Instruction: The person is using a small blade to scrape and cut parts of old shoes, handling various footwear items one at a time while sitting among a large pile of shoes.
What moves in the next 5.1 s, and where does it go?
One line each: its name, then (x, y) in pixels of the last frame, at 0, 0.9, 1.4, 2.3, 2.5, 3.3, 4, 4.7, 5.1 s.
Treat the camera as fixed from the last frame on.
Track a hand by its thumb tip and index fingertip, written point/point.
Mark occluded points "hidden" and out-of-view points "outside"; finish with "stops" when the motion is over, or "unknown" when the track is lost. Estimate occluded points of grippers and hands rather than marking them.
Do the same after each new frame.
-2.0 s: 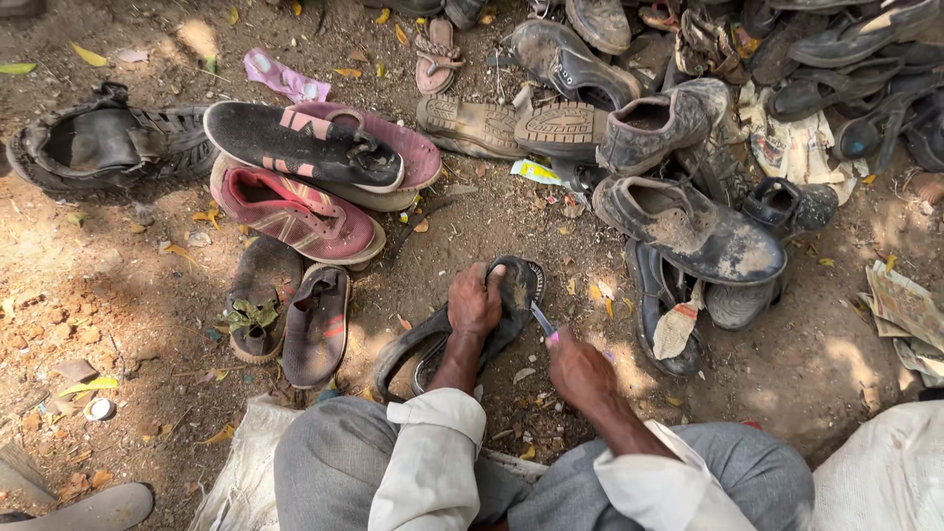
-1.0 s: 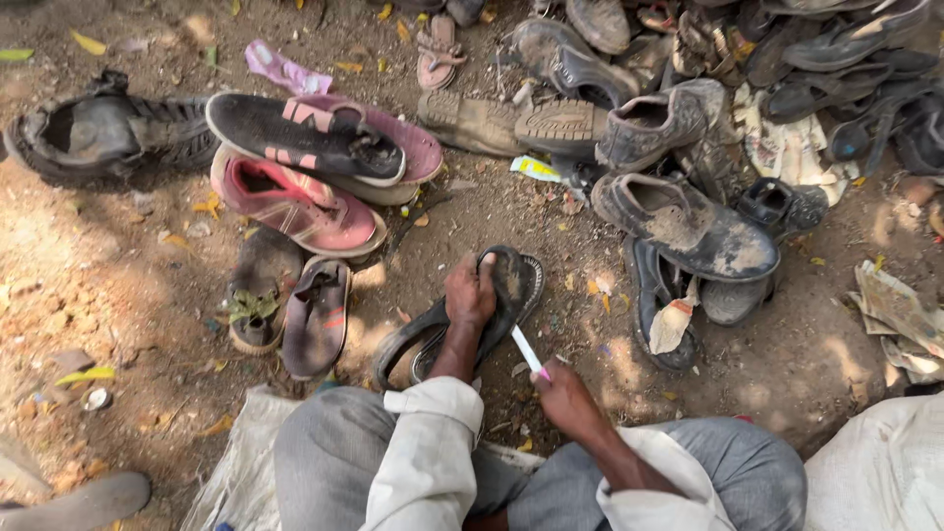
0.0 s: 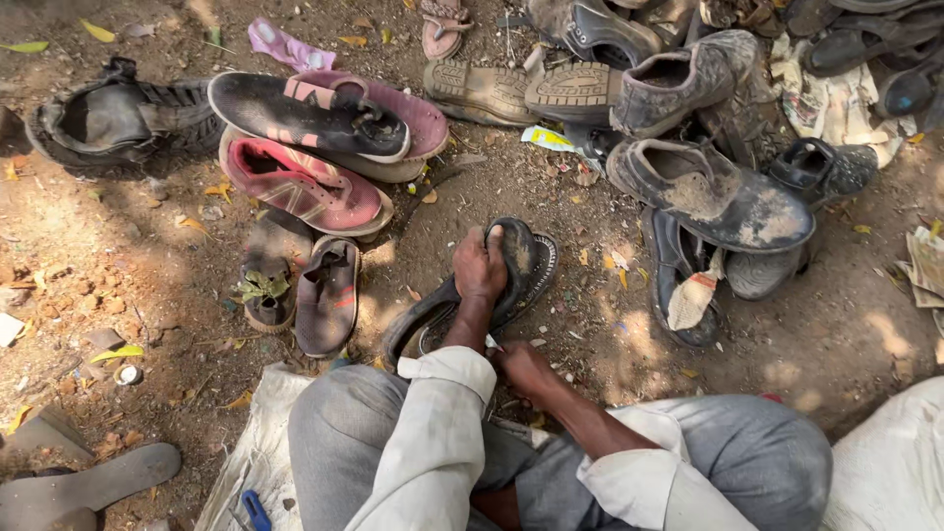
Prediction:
small knife with pink handle: (496, 348) (526, 305) (544, 290) (576, 275) (574, 271) (547, 279) (525, 314) (535, 287) (501, 270)
black shoe upper: (469, 291) (267, 273) hidden hidden hidden hidden hidden hidden hidden
black rubber shoe sole: (499, 305) (495, 309) (495, 309) (490, 268) (517, 263) hidden hidden hidden hidden
dusty black leather shoe: (712, 196) (712, 196) (712, 196) (712, 196) (712, 196) (712, 196) (686, 183) (507, 235) (509, 233)
left hand: (497, 225)/(487, 238) (197, 232)/(202, 240) (310, 398)/(248, 382) (476, 284)/(481, 269) (513, 329)/(504, 296) (413, 160)/(397, 136) (632, 204)/(614, 213) (468, 277)/(466, 272) (479, 277)/(480, 273)
right hand: (496, 360)/(495, 371) (536, 327)/(542, 331) (549, 317)/(553, 314) (578, 304)/(581, 302) (581, 300)/(582, 298) (553, 306)/(554, 305) (527, 322)/(531, 321) (547, 307)/(546, 308) (518, 287)/(522, 290)

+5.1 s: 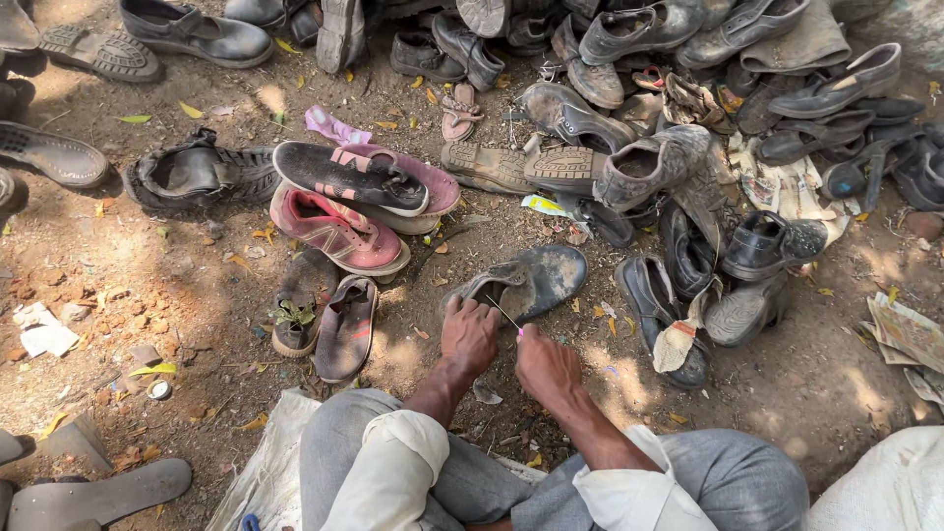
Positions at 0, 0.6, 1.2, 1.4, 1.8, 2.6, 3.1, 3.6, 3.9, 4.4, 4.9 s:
small knife with pink handle: (512, 322) (527, 339) (514, 329) (517, 350) (514, 334) (504, 348) (511, 350) (518, 353) (517, 349) (535, 347) (536, 357)
dusty black leather shoe: (519, 288) (526, 284) (524, 285) (525, 285) (520, 277) (531, 274) (523, 259) (528, 271) (538, 274) (533, 259) (547, 277)
left hand: (491, 326)/(492, 324) (492, 323)/(492, 324) (506, 322)/(496, 323) (498, 313)/(496, 315) (508, 332)/(499, 326) (513, 312)/(498, 318) (529, 311)/(518, 325) (518, 335)/(513, 315) (508, 339)/(511, 325) (547, 329)/(538, 330) (551, 339)/(544, 339)
right hand: (527, 337)/(531, 342) (541, 365)/(543, 367) (520, 338)/(520, 343) (526, 365)/(529, 377) (514, 341)/(510, 351) (501, 341)/(502, 356) (502, 352)/(500, 368) (518, 361)/(518, 381) (515, 354)/(513, 374) (533, 353)/(525, 364) (531, 365)/(527, 380)

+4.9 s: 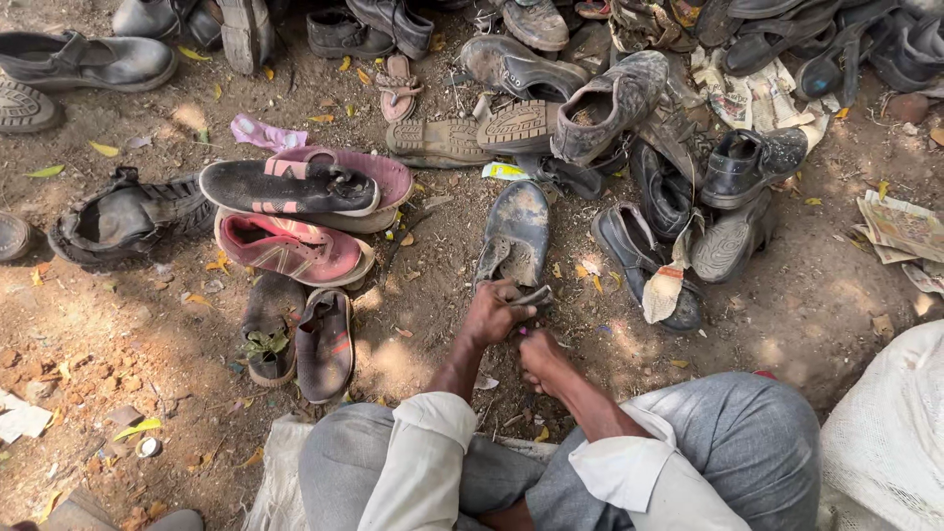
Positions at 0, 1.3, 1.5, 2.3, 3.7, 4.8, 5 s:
small knife with pink handle: (522, 330) (507, 347) (504, 349) (536, 325) (513, 342) (506, 307) (500, 292)
dusty black leather shoe: (513, 248) (502, 234) (504, 234) (443, 278) (440, 276) (459, 286) (459, 288)
left hand: (532, 310)/(525, 311) (533, 290)/(520, 300) (535, 285)/(521, 295) (532, 309)/(510, 302) (518, 284)/(515, 292) (497, 321)/(478, 279) (503, 312)/(482, 280)
right hand: (518, 340)/(518, 355) (501, 341)/(495, 359) (496, 355)/(488, 371) (535, 335)/(537, 349) (518, 364)/(506, 353) (503, 316)/(504, 325) (508, 306)/(512, 319)

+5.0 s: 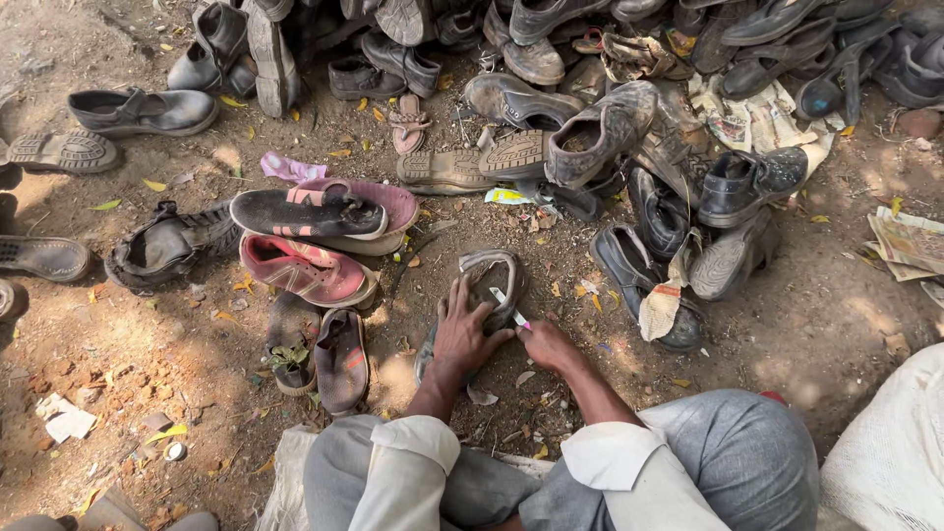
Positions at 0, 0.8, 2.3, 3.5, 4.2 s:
small knife with pink handle: (515, 314) (518, 329) (508, 370) (503, 395) (534, 383)
dusty black leather shoe: (472, 310) (474, 314) (472, 303) (471, 303) (465, 329)
left hand: (514, 333)/(495, 302) (508, 325)/(488, 304) (509, 310)/(483, 289) (505, 298)/(479, 289) (522, 336)/(504, 334)
right hand: (522, 329)/(527, 342) (517, 339)/(519, 351) (515, 378)/(523, 405) (504, 397)/(516, 422) (541, 386)/(553, 401)

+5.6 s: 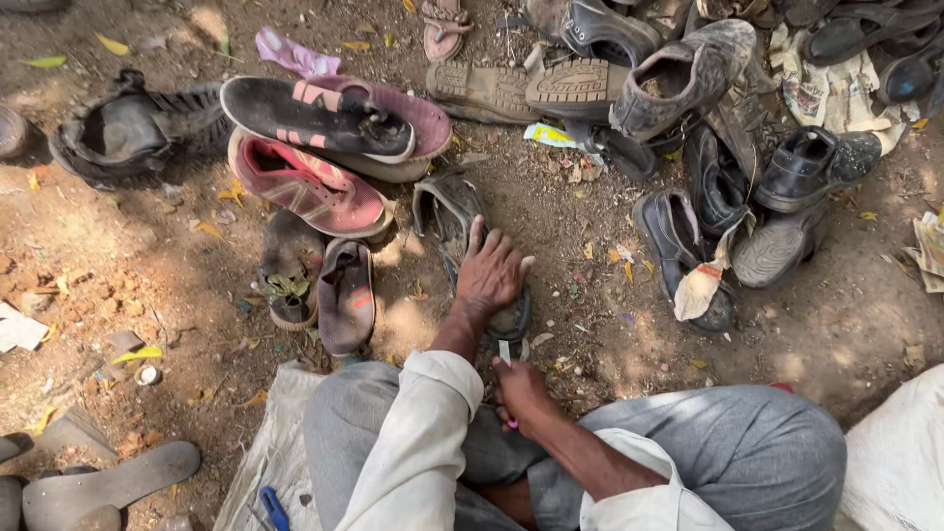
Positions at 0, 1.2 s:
small knife with pink handle: (506, 361) (553, 311)
dusty black leather shoe: (470, 258) (467, 291)
left hand: (530, 255)/(509, 259) (538, 280)/(510, 257)
right hand: (496, 364)/(495, 386) (557, 330)/(565, 337)

